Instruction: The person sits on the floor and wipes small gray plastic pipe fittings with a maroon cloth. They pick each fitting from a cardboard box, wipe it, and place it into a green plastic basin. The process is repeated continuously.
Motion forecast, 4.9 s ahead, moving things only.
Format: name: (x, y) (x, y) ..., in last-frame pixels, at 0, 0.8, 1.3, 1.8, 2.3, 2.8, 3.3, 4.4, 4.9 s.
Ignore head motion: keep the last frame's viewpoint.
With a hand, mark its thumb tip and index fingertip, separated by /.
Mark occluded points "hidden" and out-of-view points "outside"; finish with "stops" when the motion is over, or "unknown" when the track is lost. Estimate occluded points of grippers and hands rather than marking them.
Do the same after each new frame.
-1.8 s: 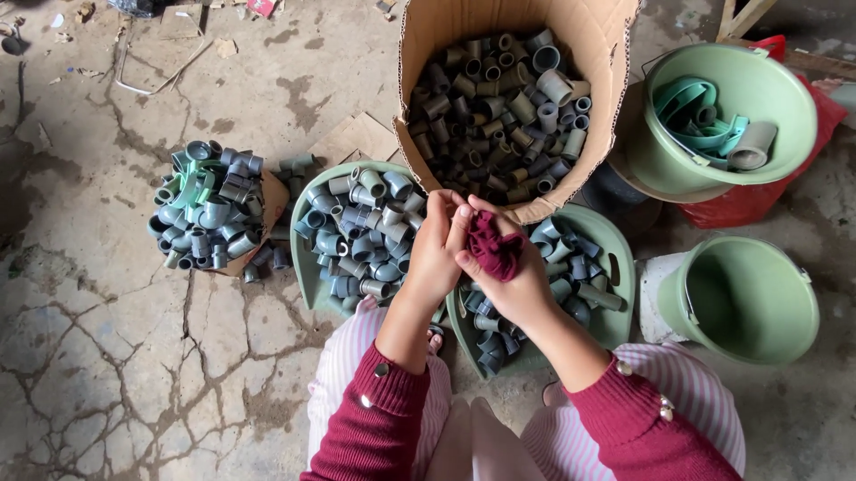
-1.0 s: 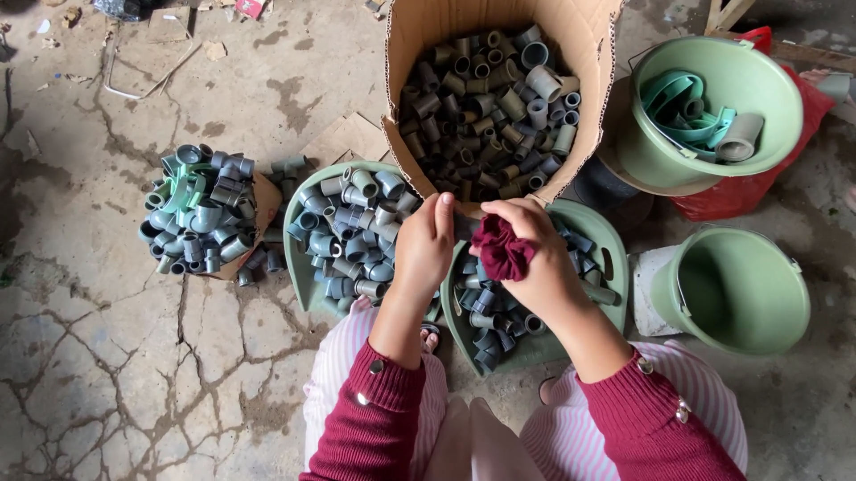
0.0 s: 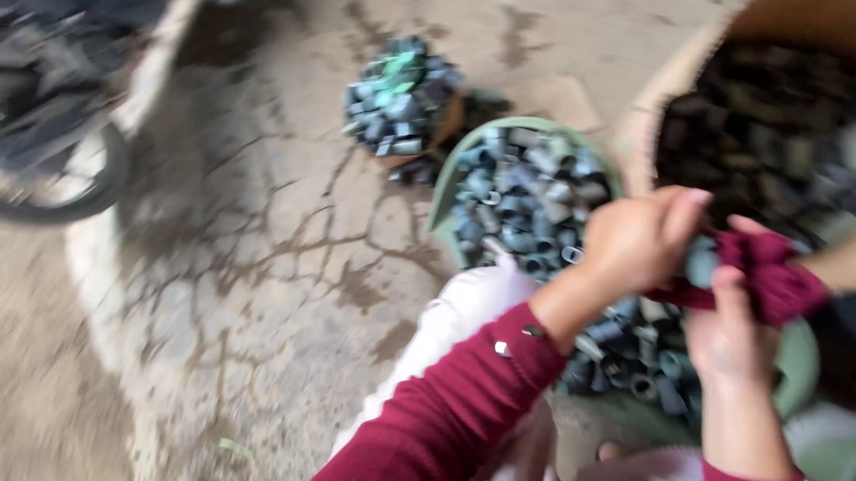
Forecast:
maroon cloth: (762, 274) (459, 195) (435, 148) (411, 140) (432, 137) (530, 133) (624, 228) outside outside
small blue-gray pipe fitting: (701, 262) (513, 187) (407, 145) (395, 142) (415, 87) (501, 109) (666, 144) hidden hidden
left hand: (701, 198)/(692, 220) (473, 139)/(479, 132) (424, 120)/(429, 108) (425, 132)/(446, 118) (422, 137)/(428, 106) (474, 138)/(478, 101) (614, 182)/(638, 135) (766, 360)/(746, 358) outside
right hand: (731, 274)/(740, 226) (451, 187)/(458, 140) (432, 148)/(430, 130) (380, 150)/(384, 98) (408, 150)/(412, 92) (503, 120)/(506, 87) (590, 185)/(613, 171) outside outside

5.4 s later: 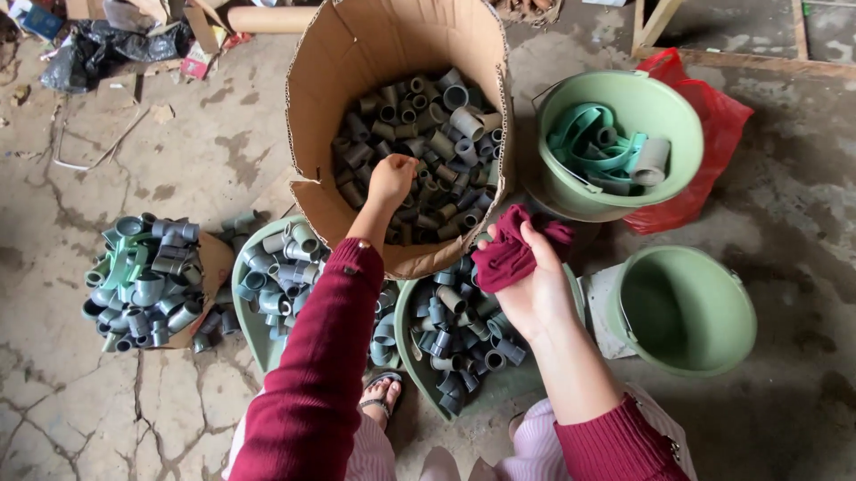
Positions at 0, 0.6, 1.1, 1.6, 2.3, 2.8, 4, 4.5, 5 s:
maroon cloth: (512, 250) (472, 228) (473, 243) (502, 252) (352, 396) (419, 305) (387, 354) (387, 349) (379, 359)
large blue-gray elbow fitting: hidden hidden (421, 150) (442, 260) (322, 314) (381, 325) (326, 315) (332, 311) (353, 305)
left hand: (416, 165)/(420, 169) (430, 154)/(419, 153) (407, 140)/(401, 139) (427, 221)/(442, 194) (298, 307)/(344, 301) (355, 313)/(370, 281) (291, 325)/(307, 275) (311, 317)/(322, 268) (343, 321)/(344, 278)
right hand: (523, 220)/(507, 224) (474, 208)/(474, 203) (476, 220)/(473, 215) (489, 239)/(491, 218) (351, 393)/(315, 376) (399, 297)/(399, 278) (358, 350)/(365, 328) (363, 348)/(363, 327) (358, 355)/(348, 341)

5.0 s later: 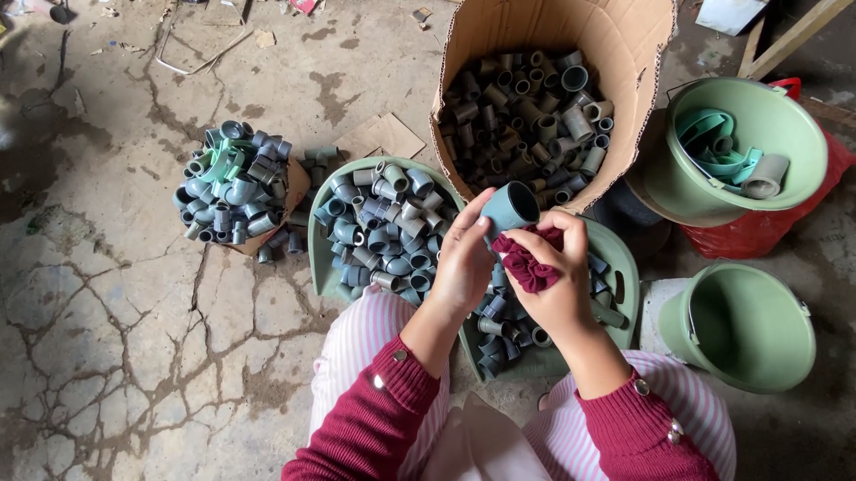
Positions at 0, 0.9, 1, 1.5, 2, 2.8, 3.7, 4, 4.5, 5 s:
maroon cloth: (530, 259) (553, 244) (512, 261) (614, 221) (577, 252) (593, 246) (508, 265) (548, 253) (534, 283) (584, 298)
large blue-gray elbow fitting: (508, 212) (536, 217) (531, 204) (558, 254) (529, 243) (547, 255) (506, 219) (515, 256) (509, 300) (504, 287)
left hand: (491, 226)/(491, 193) (529, 261)/(519, 207) (518, 249)/(507, 202) (551, 283)/(549, 238) (507, 237)/(536, 241) (526, 285)/(528, 216) (476, 216)/(513, 203) (485, 226)/(521, 213) (488, 241)/(513, 197) (480, 211)/(530, 204)
right hand: (505, 254)/(510, 235) (525, 238)/(535, 219) (496, 259)/(498, 237) (585, 204)/(590, 194) (545, 244)/(552, 219) (566, 224)/(563, 227) (479, 268)/(511, 210) (527, 241)/(529, 242) (524, 285)/(512, 268) (542, 288)/(552, 270)

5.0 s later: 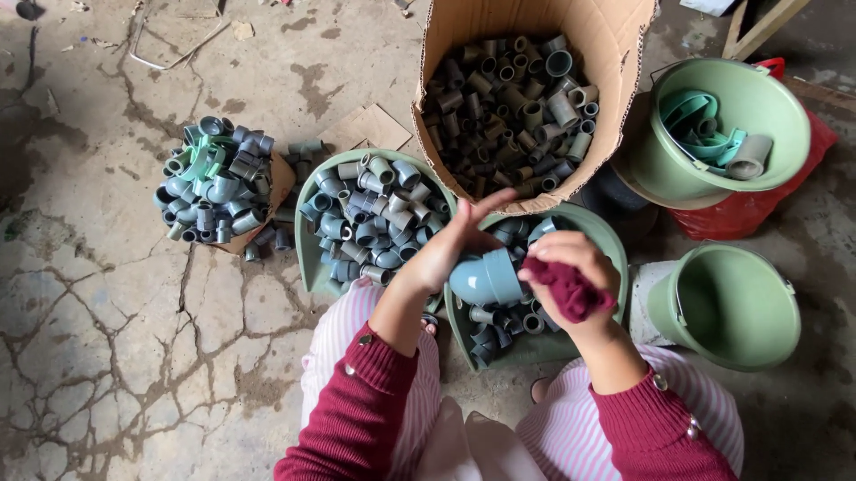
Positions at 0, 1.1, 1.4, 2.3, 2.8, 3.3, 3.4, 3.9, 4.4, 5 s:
maroon cloth: (568, 287) (529, 242) (511, 230) (563, 239) (666, 217) (661, 193) (654, 186) (617, 162) (608, 163) (593, 169)
large blue-gray elbow fitting: (486, 279) (485, 231) (491, 213) (542, 222) (543, 254) (588, 248) (588, 248) hidden hidden hidden
left hand: (462, 202)/(514, 193) (421, 204)/(479, 192) (473, 210)/(482, 196) (532, 239)/(517, 242) (512, 261)/(517, 269) (511, 256)/(509, 251) (488, 253)/(484, 250) (535, 121)/(537, 118) (504, 197)/(499, 188) (554, 171)/(558, 156)
right hand: (527, 279)/(536, 260) (533, 217)/(518, 224) (514, 236)/(518, 198) (570, 199)/(566, 209) (680, 188)/(680, 199) (688, 163)/(668, 166) (677, 157)/(658, 158) (634, 137)/(624, 139) (626, 140)/(617, 142) (579, 170)/(591, 165)

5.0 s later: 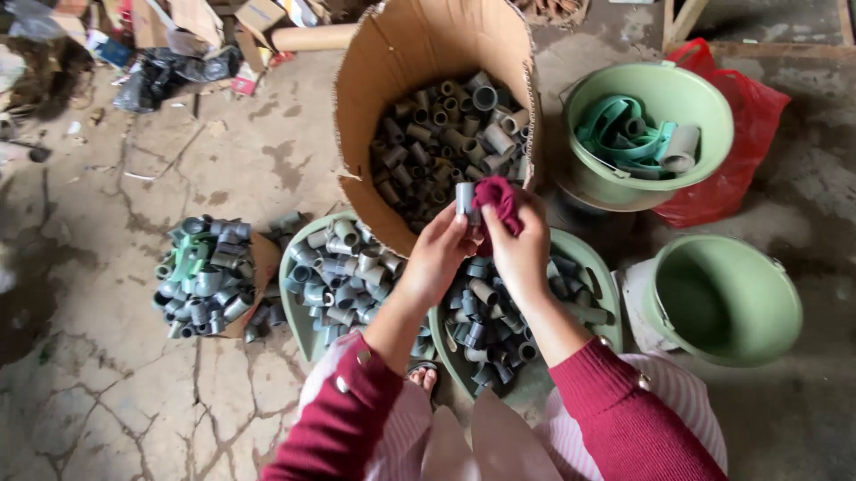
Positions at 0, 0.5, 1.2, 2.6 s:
maroon cloth: (496, 207) (505, 278) (462, 312) (453, 298)
small gray straight pipe coupling: (465, 199) (470, 291) (441, 312) (427, 314)
left hand: (464, 216)/(470, 198) (453, 295)/(471, 263) (414, 285)/(429, 279) (408, 277)/(416, 302)
right hand: (482, 212)/(496, 203) (497, 276)/(507, 256) (440, 281)/(439, 293) (429, 275)/(433, 289)

